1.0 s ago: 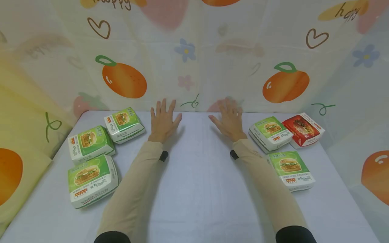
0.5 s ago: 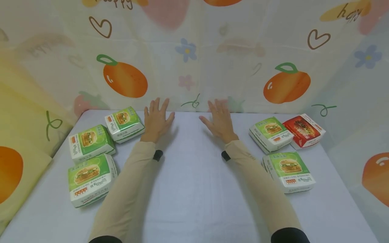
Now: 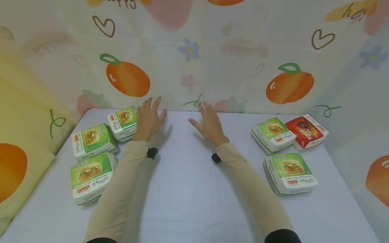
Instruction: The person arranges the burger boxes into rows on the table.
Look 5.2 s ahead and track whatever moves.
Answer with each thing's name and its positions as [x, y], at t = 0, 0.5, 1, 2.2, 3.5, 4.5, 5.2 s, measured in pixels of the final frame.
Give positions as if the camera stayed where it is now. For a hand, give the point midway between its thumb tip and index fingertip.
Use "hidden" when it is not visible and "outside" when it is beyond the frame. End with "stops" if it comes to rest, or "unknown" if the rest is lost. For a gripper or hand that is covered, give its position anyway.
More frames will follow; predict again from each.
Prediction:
green and white burger box: [125, 123] [125, 123] [125, 123] [125, 123] [133, 123] [142, 123] [151, 122]
left hand: [160, 104] [152, 104] [145, 104] [127, 113] [128, 118] [134, 121] [143, 120]
right hand: [191, 111] [182, 114] [172, 116] [150, 121] [141, 128] [149, 127] [160, 125]

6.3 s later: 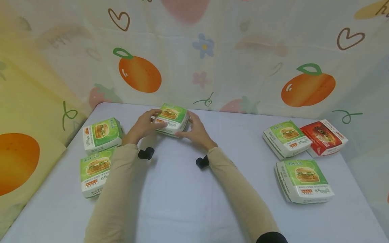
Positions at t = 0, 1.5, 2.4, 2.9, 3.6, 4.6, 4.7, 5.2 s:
left hand: [161, 118] [162, 119] [158, 119] [154, 118] [140, 120] [114, 125] [111, 125] [102, 124]
right hand: [178, 122] [182, 121] [181, 119] [177, 117] [164, 118] [146, 126] [145, 126] [136, 128]

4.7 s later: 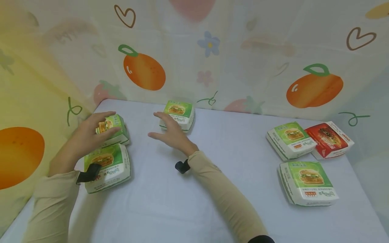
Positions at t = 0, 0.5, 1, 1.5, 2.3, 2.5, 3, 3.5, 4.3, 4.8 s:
green and white burger box: [110, 131] [110, 131] [110, 131] [112, 131] [122, 134] [126, 135] [131, 136] [135, 138] [141, 136] [147, 141]
green and white burger box: [108, 168] [108, 168] [108, 168] [108, 168] [108, 175] [110, 177] [112, 178] [115, 182] stops
left hand: [115, 122] [106, 121] [99, 123] [100, 128] [110, 132] [112, 133] [116, 135] [120, 137] [124, 136] [129, 142]
right hand: [148, 124] [140, 125] [132, 131] [130, 133] [131, 134] [134, 134] [140, 133] [146, 134] [154, 133] [160, 136]

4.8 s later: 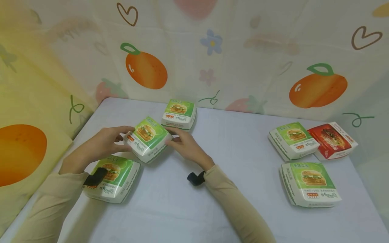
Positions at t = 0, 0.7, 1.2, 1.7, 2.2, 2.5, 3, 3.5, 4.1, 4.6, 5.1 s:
green and white burger box: [148, 139] [159, 145] [166, 150] [165, 150] [166, 149] [168, 149] stops
left hand: [130, 141] [141, 147] [146, 152] [147, 152] [148, 151] [147, 150] [148, 150] [142, 148] [130, 148] [118, 151] [110, 154]
right hand: [161, 134] [172, 137] [177, 140] [176, 139] [177, 139] [177, 138] [177, 138] [179, 135] [174, 134] [152, 152] [131, 177]

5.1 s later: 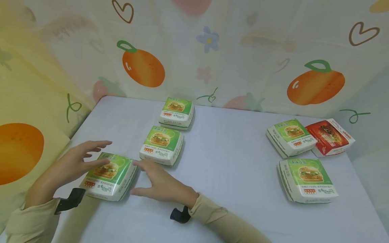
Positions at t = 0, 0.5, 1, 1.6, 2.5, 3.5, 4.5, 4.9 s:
green and white burger box: [109, 176] [109, 176] [109, 176] [115, 168] [133, 149] [182, 128] [214, 120] [217, 119]
left hand: [107, 152] [104, 156] [104, 160] [105, 152] [120, 134] [166, 114] [198, 113] [203, 118]
right hand: [128, 175] [122, 180] [123, 177] [129, 168] [149, 150] [194, 129] [224, 123] [227, 123]

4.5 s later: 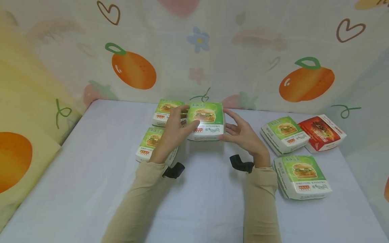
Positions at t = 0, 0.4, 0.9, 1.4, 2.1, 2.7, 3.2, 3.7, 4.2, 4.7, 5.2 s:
left hand: [191, 114] [196, 119] [196, 123] stops

